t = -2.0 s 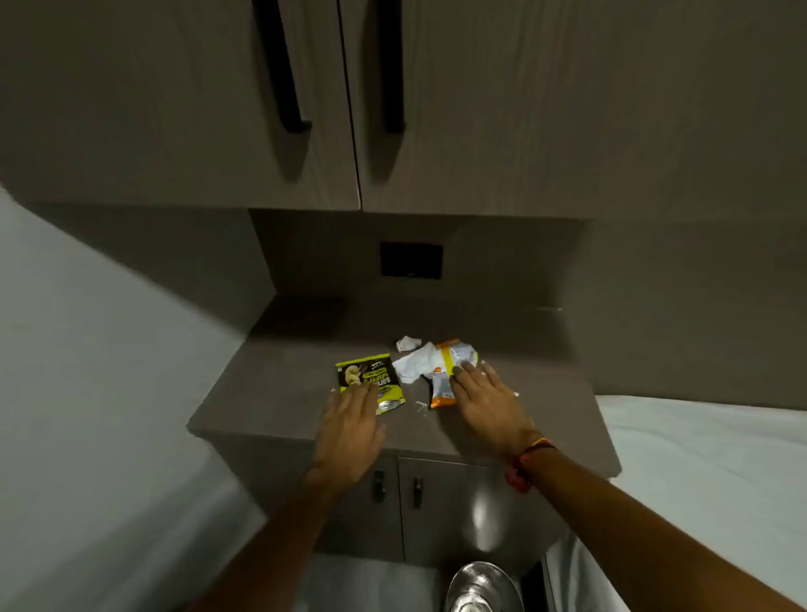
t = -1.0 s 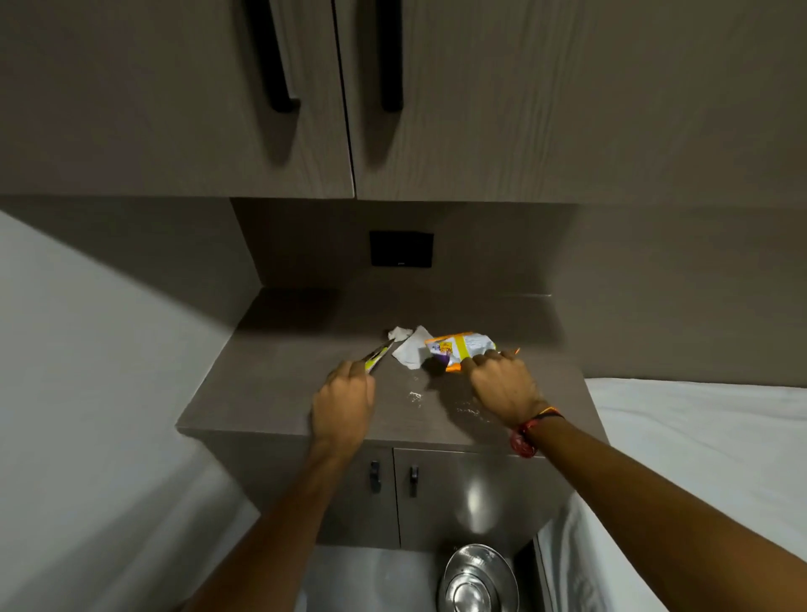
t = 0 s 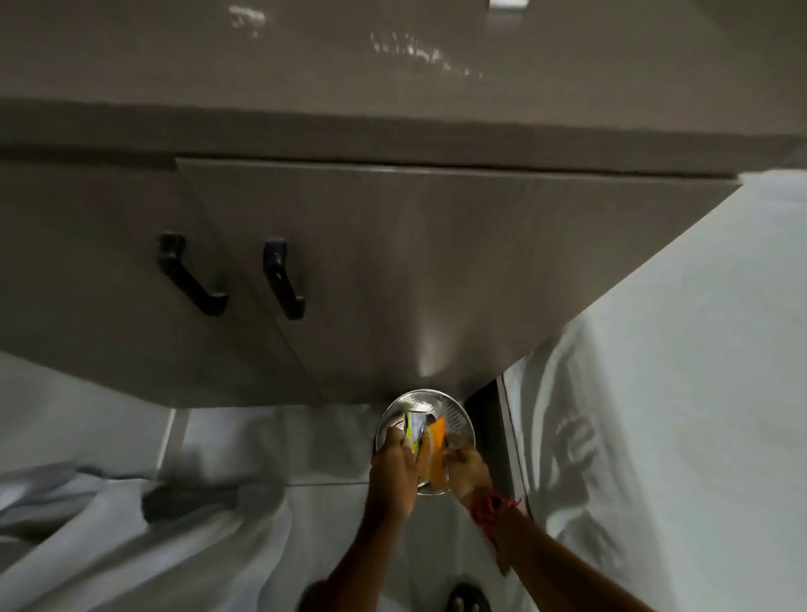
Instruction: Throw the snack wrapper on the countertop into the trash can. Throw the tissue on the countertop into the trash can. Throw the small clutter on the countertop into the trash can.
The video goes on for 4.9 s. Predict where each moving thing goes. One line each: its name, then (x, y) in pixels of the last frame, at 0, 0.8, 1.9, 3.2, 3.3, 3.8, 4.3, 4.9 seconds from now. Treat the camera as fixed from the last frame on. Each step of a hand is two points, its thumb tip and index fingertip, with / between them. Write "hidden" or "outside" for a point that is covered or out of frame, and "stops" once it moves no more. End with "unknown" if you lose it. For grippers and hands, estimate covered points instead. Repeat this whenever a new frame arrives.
orange and white snack wrapper: (436, 448) hidden hidden (388, 446) stops
crumpled white tissue: outside outside (438, 382) (429, 457) stops
small white stick-shaped scrap: (508, 4) (508, 4) (508, 4) (508, 4) (508, 4) outside outside hidden
left hand: (403, 440)/(401, 436) outside (419, 337)/(428, 325) outside outside outside outside (421, 442)/(419, 438)
right hand: (460, 462)/(457, 462) outside (459, 377)/(450, 379) outside outside outside outside (468, 450)/(465, 448)

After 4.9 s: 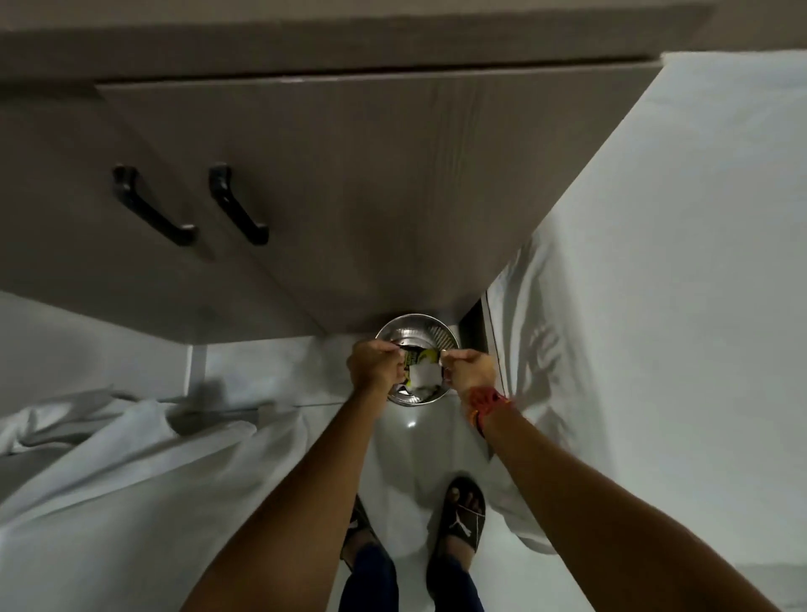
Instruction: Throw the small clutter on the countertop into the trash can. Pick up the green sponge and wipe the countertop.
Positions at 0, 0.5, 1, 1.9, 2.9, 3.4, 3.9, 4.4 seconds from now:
steel mesh trash can: (416, 358) (416, 358) (416, 358) (416, 358) (416, 358) (416, 358) (413, 368) (376, 364)
green sponge cloth: hidden hidden hidden outside hidden (310, 385) (331, 382) outside
left hand: (402, 355)/(401, 352) (375, 345)/(382, 335) (172, 125)/(182, 102) outside outside (310, 421)/(307, 376) (322, 415)/(322, 372) (55, 326)/(31, 212)
right hand: (446, 360)/(445, 359) (454, 320)/(444, 323) (320, 152)/(282, 148) outside outside (441, 411)/(417, 379) (431, 403)/(446, 422) (463, 436)/(466, 429)

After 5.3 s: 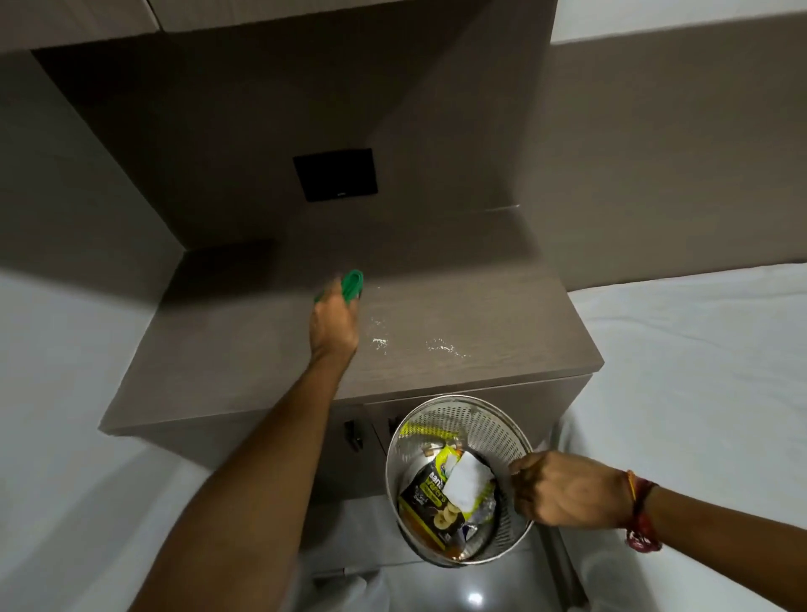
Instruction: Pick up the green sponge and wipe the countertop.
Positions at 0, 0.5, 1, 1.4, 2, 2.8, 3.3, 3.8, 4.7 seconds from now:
steel mesh trash can: (462, 480) (452, 450) (501, 495) (524, 496) (518, 501) (480, 534) (450, 544) (475, 526) outside
green sponge cloth: (349, 286) (378, 305) (434, 377) (429, 333) (479, 472) (378, 492) outside outside outside
left hand: (353, 297)/(336, 279) (361, 329)/(388, 294) (431, 387)/(432, 362) (426, 359)/(436, 319) (433, 487)/(487, 449) (370, 486)/(373, 477) outside/(341, 605) outside/(394, 604) outside
right hand: (522, 491)/(535, 503) (533, 496)/(538, 484) (529, 469)/(539, 479) (554, 467)/(559, 480) (561, 469)/(569, 482) (553, 546)/(542, 543) (503, 605)/(500, 597) (487, 568)/(484, 567) outside

